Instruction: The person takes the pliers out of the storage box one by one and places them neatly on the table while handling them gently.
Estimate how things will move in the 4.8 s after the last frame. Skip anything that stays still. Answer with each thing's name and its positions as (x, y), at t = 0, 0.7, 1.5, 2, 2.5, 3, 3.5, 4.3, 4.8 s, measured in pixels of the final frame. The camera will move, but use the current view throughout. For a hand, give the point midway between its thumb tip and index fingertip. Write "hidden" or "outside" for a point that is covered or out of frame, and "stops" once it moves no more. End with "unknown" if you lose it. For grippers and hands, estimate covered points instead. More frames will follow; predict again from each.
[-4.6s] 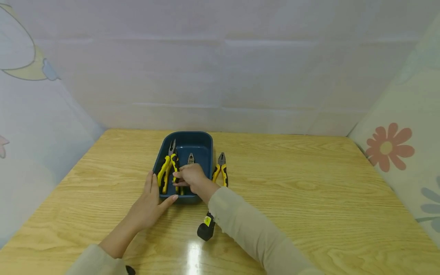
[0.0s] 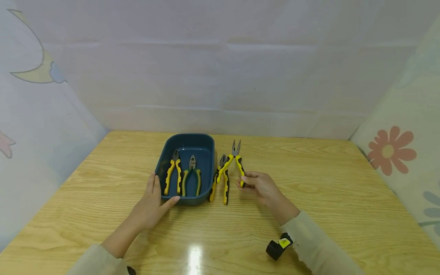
yellow and black needle-nose pliers: (233, 163) (240, 169) (240, 179) (240, 180) (239, 179) stops
right hand: (245, 178) (253, 184) (254, 193) (252, 194) (251, 193) (249, 194) (249, 195) (248, 188) (242, 184)

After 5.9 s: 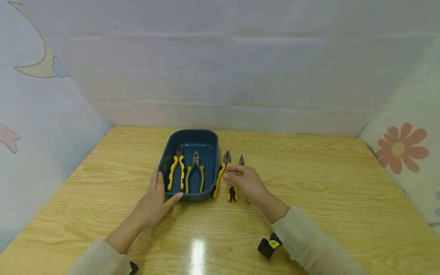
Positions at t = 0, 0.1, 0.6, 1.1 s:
right hand: (229, 173) (228, 172) (217, 170) (210, 172)

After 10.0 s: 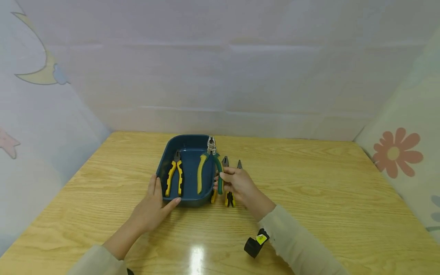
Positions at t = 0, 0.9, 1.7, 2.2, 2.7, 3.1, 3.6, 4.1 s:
green and yellow combination pliers: (211, 160) (228, 167) (240, 171) (246, 171) (254, 174) (257, 175) (262, 178) (264, 181)
right hand: (225, 171) (241, 178) (253, 181) (259, 182) (267, 186) (270, 187) (276, 189) (277, 191)

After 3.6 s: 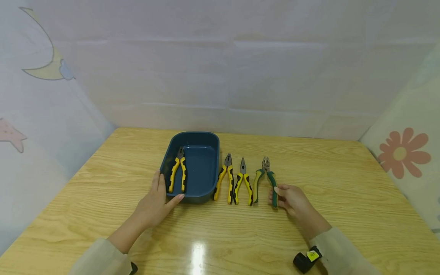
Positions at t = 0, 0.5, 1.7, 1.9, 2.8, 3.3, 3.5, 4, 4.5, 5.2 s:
right hand: (279, 188) (281, 190) (280, 190) (281, 191) (278, 194) (278, 191) (279, 189) (278, 184) (264, 182) (245, 176)

